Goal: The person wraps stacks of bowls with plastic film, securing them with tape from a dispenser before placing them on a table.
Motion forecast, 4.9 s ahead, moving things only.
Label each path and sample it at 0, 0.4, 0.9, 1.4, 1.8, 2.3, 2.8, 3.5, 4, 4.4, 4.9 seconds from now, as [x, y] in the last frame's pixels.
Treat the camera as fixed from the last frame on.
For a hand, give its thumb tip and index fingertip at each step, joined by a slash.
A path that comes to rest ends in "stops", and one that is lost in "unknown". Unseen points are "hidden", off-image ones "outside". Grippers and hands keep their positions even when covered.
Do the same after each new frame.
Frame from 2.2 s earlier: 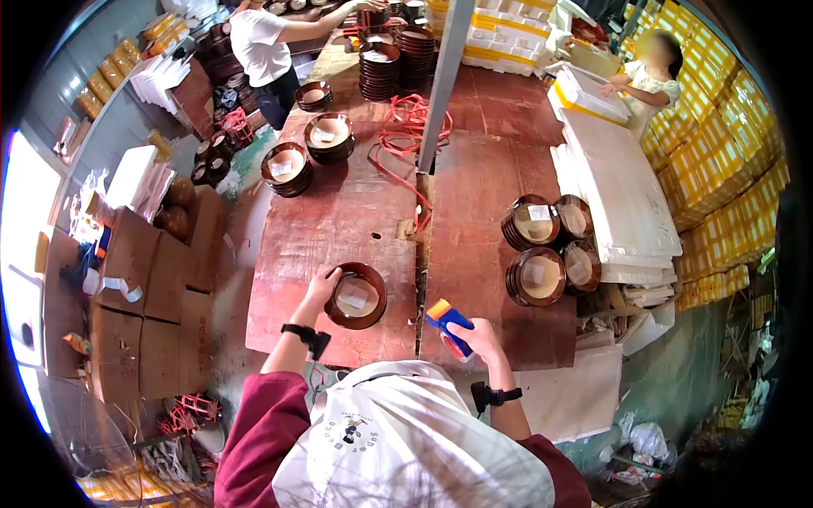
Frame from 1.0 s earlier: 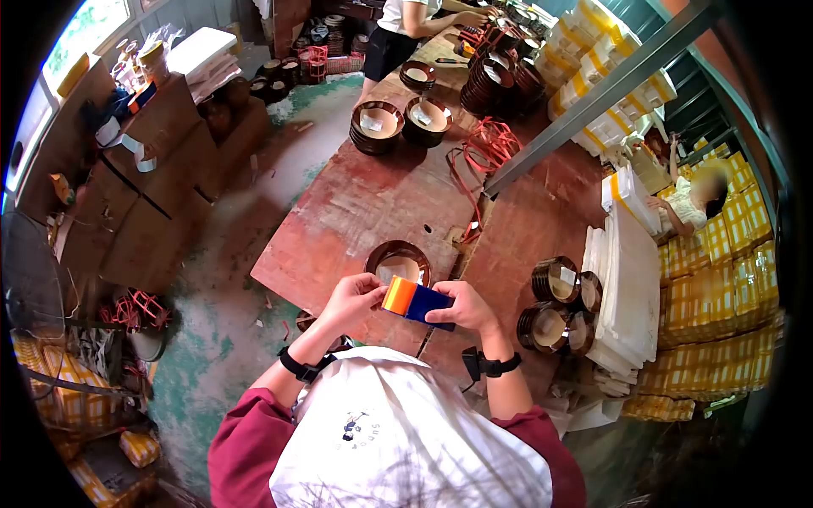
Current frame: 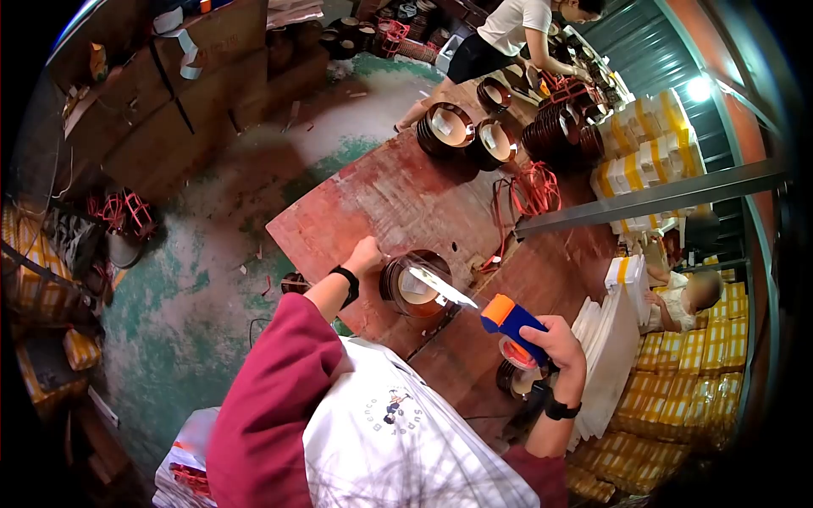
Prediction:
blue and orange tape dispenser: [514, 329] [512, 338] [509, 346] [506, 346] [491, 349] [475, 342] [473, 341] [476, 319] [458, 326] [457, 328] [435, 345]
stack of brown bowls: [417, 283] [417, 283] [417, 283] [417, 283] [417, 283] [417, 283] [415, 282] [441, 262] [431, 246] [440, 248] [448, 257]
left hand: [383, 255]/[380, 255] [404, 250]/[397, 247] [390, 259]/[374, 258] [389, 245]/[406, 263] [444, 275]/[437, 250] [435, 325]/[461, 292] [439, 320]/[465, 301] [480, 277]/[477, 265] [473, 229]/[457, 216] [475, 269]/[480, 253] [478, 280]/[486, 266]
right hand: [522, 330]/[518, 334] [520, 337]/[514, 344] [515, 344]/[510, 352] [514, 346]/[504, 351] [496, 353]/[493, 357] [480, 342]/[481, 346] [476, 342]/[477, 348] [491, 311]/[475, 311] [475, 321]/[460, 320] [473, 324]/[459, 324] [453, 339]/[437, 337]

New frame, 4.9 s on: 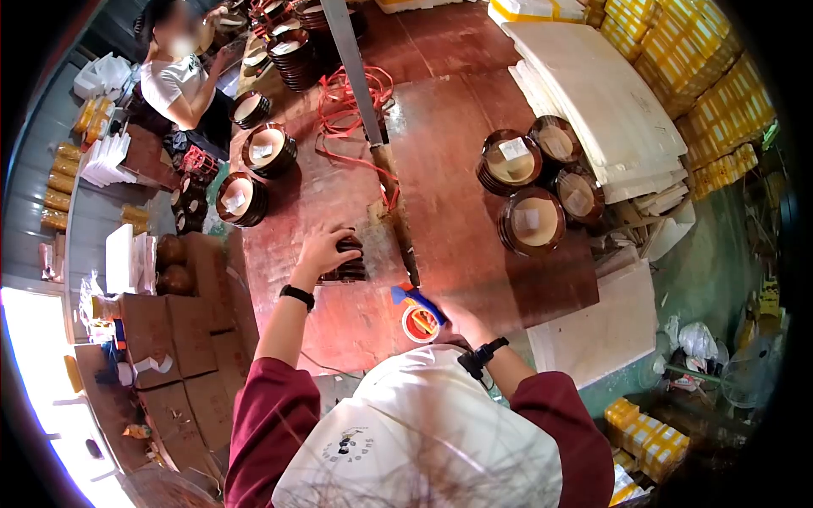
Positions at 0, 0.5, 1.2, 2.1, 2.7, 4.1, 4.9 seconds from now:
blue and orange tape dispenser: [419, 314] [388, 302] [406, 307] [379, 300] [403, 319] [488, 349] [521, 362]
stack of brown bowls: [339, 258] [330, 264] [333, 264] [331, 263] [330, 265] [397, 238] [451, 185]
left hand: [357, 253]/[353, 232] [333, 241]/[323, 233] [325, 239]/[312, 232] [322, 238]/[309, 233] [314, 239]/[302, 238] [376, 252]/[380, 252] [427, 184]/[433, 191]
right hand: [423, 293]/[415, 305] [383, 281]/[384, 293] [384, 302]/[399, 283] [361, 290]/[375, 273] [391, 310]/[397, 301] [491, 337]/[497, 334] [527, 349]/[528, 351]

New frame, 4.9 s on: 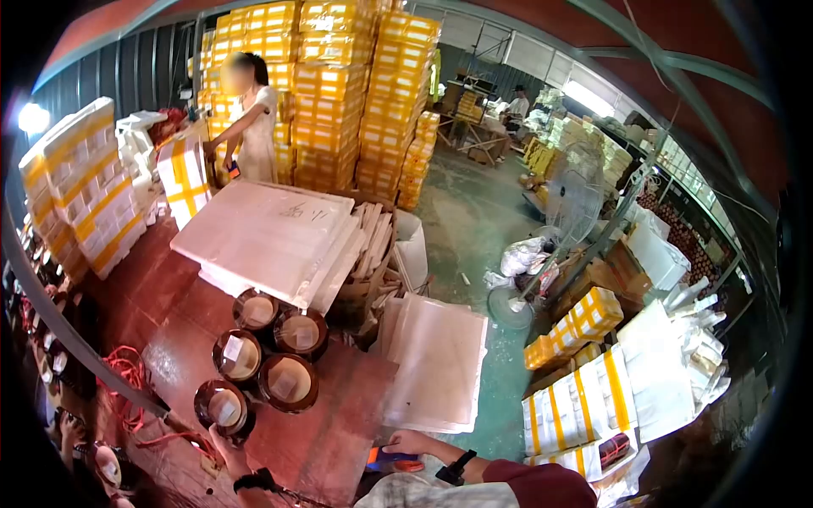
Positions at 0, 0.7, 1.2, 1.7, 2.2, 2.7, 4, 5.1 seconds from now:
blue and orange tape dispenser: [394, 458] [346, 495] [374, 507] outside outside outside outside outside
stack of brown bowls: [112, 470] [112, 470] [112, 470] [112, 470] [112, 470] [112, 470] outside outside
right hand: [382, 450]/[391, 447] [334, 493]/[334, 483] [361, 501]/[363, 490] outside outside outside outside outside

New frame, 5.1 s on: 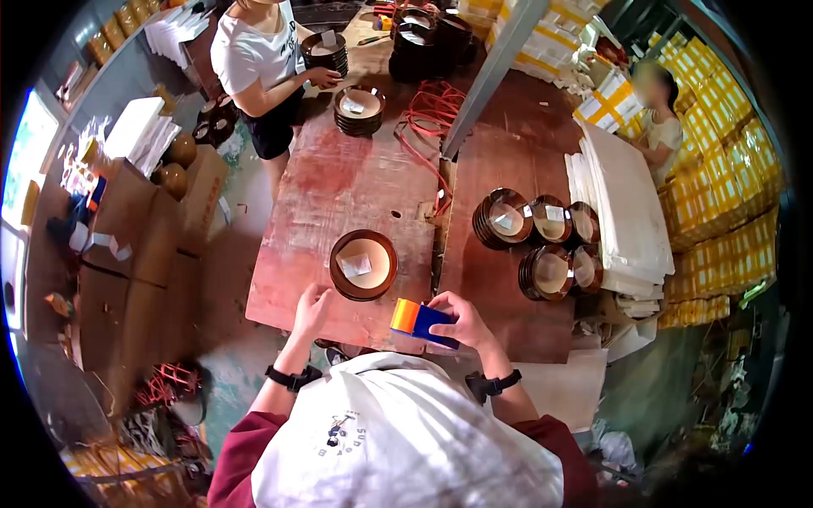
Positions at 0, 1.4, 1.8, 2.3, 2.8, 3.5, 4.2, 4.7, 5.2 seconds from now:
blue and orange tape dispenser: [424, 323] [435, 272] [412, 248] [442, 272] [444, 275] [453, 269] [447, 274] stops
left hand: [332, 290]/[334, 288] [269, 254]/[270, 257] [320, 260]/[318, 267] [334, 263]/[331, 273] [333, 265]/[320, 268] [326, 268]/[327, 260] [398, 277]/[406, 244] [392, 286]/[398, 254] [390, 287]/[398, 255]
right hand: [429, 331]/[430, 307] [435, 277]/[445, 257] [407, 243]/[420, 227] [438, 263]/[444, 255] [442, 267]/[449, 260] [454, 267]/[457, 254] [447, 278]/[452, 265] [443, 280]/[447, 268] [448, 282]/[450, 271]

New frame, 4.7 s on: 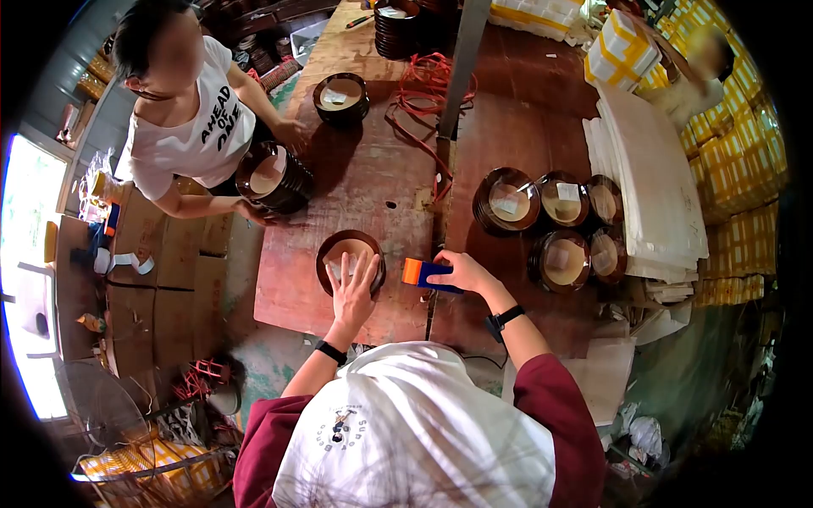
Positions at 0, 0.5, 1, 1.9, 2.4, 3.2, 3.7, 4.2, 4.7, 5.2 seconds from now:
blue and orange tape dispenser: [432, 276] [435, 278] [451, 280] [454, 282] [406, 274] [403, 272] [399, 272] [401, 273] [402, 271] [460, 309]
left hand: [376, 288]/[377, 257] [376, 289]/[378, 257] [377, 288]/[379, 256] [380, 289]/[382, 257] [371, 288]/[379, 257] [380, 288]/[381, 258] [383, 288]/[383, 259] [383, 289]/[383, 259] [383, 289]/[384, 259] [402, 298]/[403, 266]
right hand: [430, 281]/[438, 265] [434, 284]/[441, 269] [452, 285]/[458, 269] [454, 285]/[464, 277] [399, 275]/[415, 264] [398, 272]/[413, 262] [404, 267]/[410, 263] [398, 269]/[412, 262] [400, 268]/[408, 264] [460, 306]/[462, 307]

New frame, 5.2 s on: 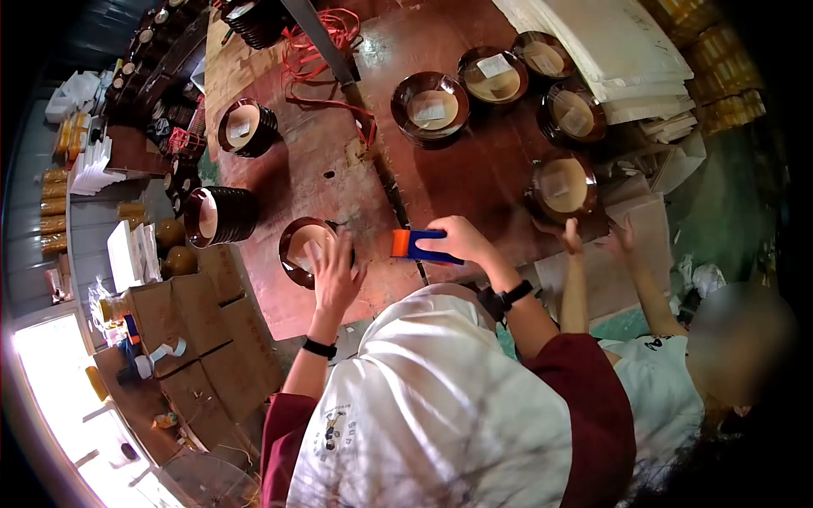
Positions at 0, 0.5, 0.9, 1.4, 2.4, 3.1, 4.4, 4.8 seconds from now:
blue and orange tape dispenser: [426, 246] [470, 259] [447, 270] [409, 292] [283, 320] [294, 257] [265, 267] [298, 265]
stack of brown bowls: [315, 253] [316, 249] [299, 262] [315, 256] stops
left hand: [364, 262]/[346, 232] [368, 251]/[367, 231] [327, 232]/[325, 221] [289, 256]/[296, 252] [246, 332]/[258, 331] [231, 300]/[231, 294] [311, 262]/[313, 270] [312, 258]/[315, 270]
right hand: [421, 244]/[429, 242] [482, 261]/[468, 241] [465, 262]/[448, 245] [420, 283]/[407, 265] [282, 325]/[278, 299] [285, 260]/[293, 239] [247, 264]/[262, 246] [282, 259]/[294, 244]

